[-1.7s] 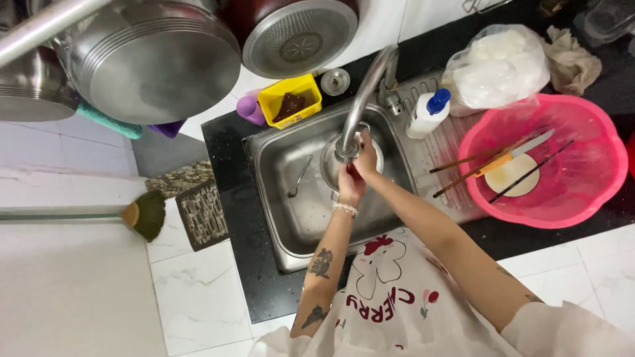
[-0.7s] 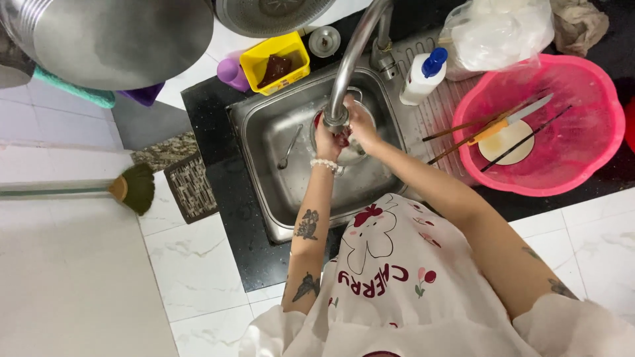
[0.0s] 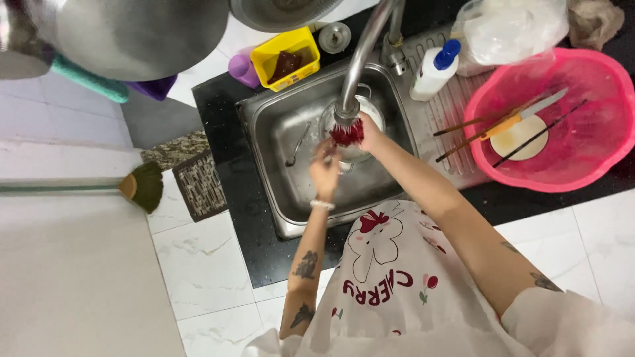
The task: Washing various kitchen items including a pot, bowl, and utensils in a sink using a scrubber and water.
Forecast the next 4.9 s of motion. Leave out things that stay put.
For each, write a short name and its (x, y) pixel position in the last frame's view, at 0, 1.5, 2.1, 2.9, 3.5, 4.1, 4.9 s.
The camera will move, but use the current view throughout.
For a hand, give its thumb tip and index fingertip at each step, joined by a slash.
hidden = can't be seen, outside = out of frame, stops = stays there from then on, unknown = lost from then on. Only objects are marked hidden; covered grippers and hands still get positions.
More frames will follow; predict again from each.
red mesh scrubber: (346, 133) (388, 182) (403, 179) (376, 160) (378, 156) (381, 147) (393, 125)
metal spoon: (299, 145) (299, 145) (375, 175) (362, 151) (372, 181) (379, 170) (383, 143)
left hand: (338, 152)/(330, 140) (325, 177)/(321, 175) (342, 191)/(349, 175) (364, 183)/(367, 187) (370, 194)/(375, 204) (377, 185)/(382, 194) (383, 174)/(388, 184)
right hand: (350, 110)/(347, 117) (389, 173)/(389, 173) (390, 180)/(389, 162) (367, 167)/(377, 151) (369, 148)/(380, 147) (383, 141)/(385, 131) (399, 121)/(403, 115)

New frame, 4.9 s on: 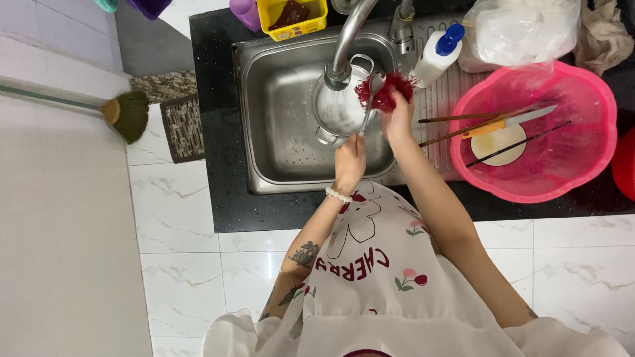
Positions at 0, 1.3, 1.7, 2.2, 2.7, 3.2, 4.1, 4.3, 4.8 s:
metal spoon: (369, 104) (364, 128) (369, 135) (372, 115) (368, 137) (371, 124) (369, 128) (371, 119) (368, 133)
left hand: (361, 135)/(364, 147) (361, 148)/(362, 160) (365, 153)/(367, 164) stops
right hand: (391, 88)/(397, 84) (368, 103)/(383, 72) (374, 93)/(382, 88) (392, 79)/(393, 83) (374, 107)/(384, 90) (381, 92)/(388, 90) (374, 85)/(385, 81) (385, 77)/(391, 78) (370, 91)/(380, 82)

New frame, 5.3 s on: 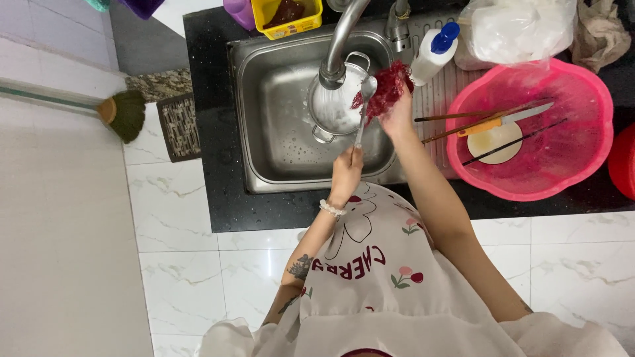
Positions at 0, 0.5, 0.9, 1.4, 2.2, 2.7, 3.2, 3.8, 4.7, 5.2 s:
red mesh scrubber: (387, 89) (390, 82) (378, 87) (383, 97) (376, 103) (374, 119) (370, 130) (355, 101) (336, 110) (350, 89)
metal spoon: (364, 109) (370, 123) (362, 130) (374, 123) (360, 131) (361, 138) (387, 103) (348, 126) (341, 121) (337, 118)
left hand: (357, 147)/(363, 163) (363, 151)/(363, 164) (359, 151)/(363, 164) (361, 145)/(354, 167) (358, 142)/(365, 156) (358, 142)/(365, 156) (373, 142)/(378, 152) (347, 131)/(353, 142) (332, 122)/(338, 131) (333, 136)/(339, 148)
right hand: (396, 74)/(387, 80) (379, 82)/(390, 73) (366, 82)/(378, 70) (388, 81)/(377, 83) (354, 103)/(374, 88) (354, 122)/(371, 104) (373, 126)/(374, 120) (351, 95)/(353, 92) (327, 105)/(333, 102) (338, 85)/(346, 82)

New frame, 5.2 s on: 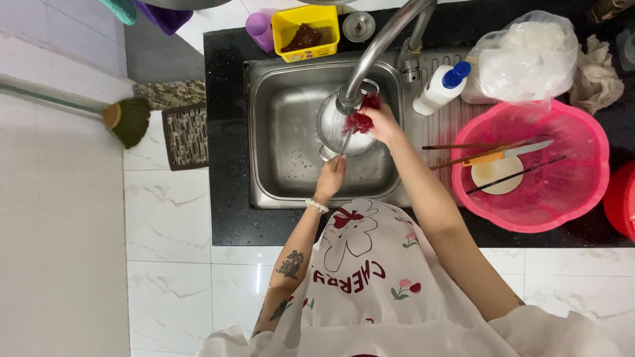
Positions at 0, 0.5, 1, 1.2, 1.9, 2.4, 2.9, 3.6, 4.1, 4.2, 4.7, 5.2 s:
red mesh scrubber: (363, 115) (387, 111) (368, 118) (357, 123) (359, 122) (362, 121) (354, 124) (354, 124) (361, 124) (363, 124) (366, 117) (363, 124)
left hand: (342, 157)/(347, 169) (340, 160)/(344, 173) (333, 160)/(332, 174) (336, 164)/(335, 178) (337, 160)/(336, 174) (344, 159)/(342, 172) (343, 159)/(341, 174) (345, 156)/(343, 172) (350, 164)/(347, 180) (349, 165)/(346, 182) (340, 161)/(339, 177) (342, 166)/(342, 182)
right hand: (352, 110)/(360, 108) (403, 96)/(395, 103) (368, 118)/(366, 111) (349, 119)/(355, 116) (356, 110)/(360, 112) (360, 107)/(363, 111) (349, 122)/(357, 117) (346, 117)/(354, 115) (359, 109)/(363, 112) (363, 103)/(366, 107) (368, 117)/(370, 118) (351, 125)/(357, 122)

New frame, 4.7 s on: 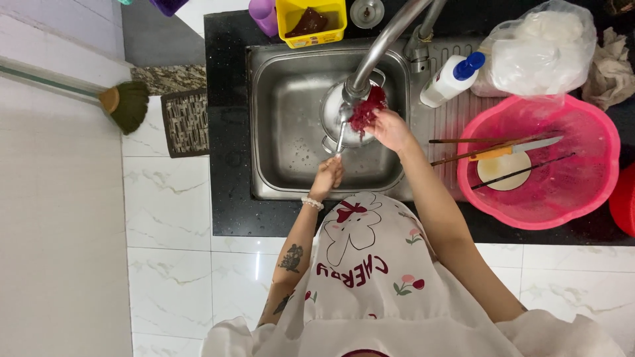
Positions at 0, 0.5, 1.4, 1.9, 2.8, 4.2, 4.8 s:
metal spoon: (341, 130) (348, 141) (352, 136) (351, 138) (349, 132) (349, 141) (341, 128)
left hand: (339, 154)/(338, 171) (341, 160)/(341, 176) (344, 163)/(345, 176) (342, 162)/(341, 178) (343, 159)/(342, 176) (352, 133)/(357, 143) (345, 103)/(349, 100)
right hand: (369, 110)/(371, 111) (351, 119)/(357, 115) (380, 96)/(374, 109) (352, 118)/(362, 117) (359, 115)/(362, 114) (346, 118)/(353, 114) (359, 116)/(366, 114)

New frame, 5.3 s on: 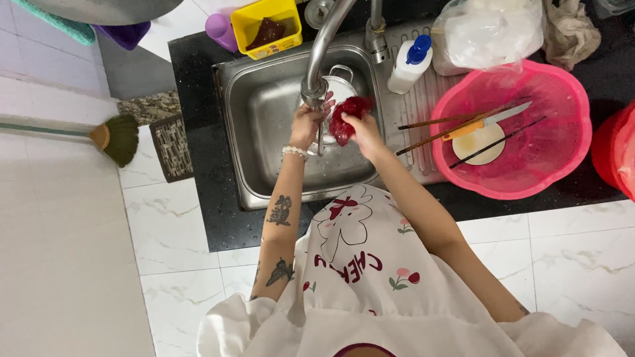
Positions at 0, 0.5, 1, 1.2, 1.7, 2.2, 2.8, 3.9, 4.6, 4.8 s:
red mesh scrubber: (348, 119) (352, 117) (509, 109) (547, 131) (398, 121) (305, 108) (276, 21) stops
metal spoon: (319, 134) (313, 122) (310, 118) (310, 122) (310, 132) (291, 170) (318, 115) (330, 108) (335, 117) (336, 119)
brown wooden chopstick: (451, 119) (451, 119) (451, 119) (451, 119) (451, 119) (451, 119) (451, 119) (463, 115) (468, 103) (469, 105)
brown wooden chopstick: (449, 132) (449, 132) (449, 132) (449, 132) (449, 132) (449, 132) (449, 132) (459, 121) (469, 108) (469, 109)
left hand: (325, 114)/(325, 97) (313, 104)/(318, 109) (309, 103)/(313, 111) (323, 100)/(320, 114) (312, 107)/(314, 113) (284, 142)/(292, 152) (317, 106)/(319, 107) (327, 108)/(332, 107) (334, 119)/(339, 123) (334, 121)/(340, 125)
right hand: (338, 113)/(347, 109) (357, 100)/(353, 108) (490, 117)/(503, 122) (536, 128)/(542, 132) (400, 116)/(403, 118) (311, 81)/(309, 92) (344, 84)/(345, 83) (465, 117)/(466, 122) (473, 114)/(473, 123) (471, 112)/(473, 120)

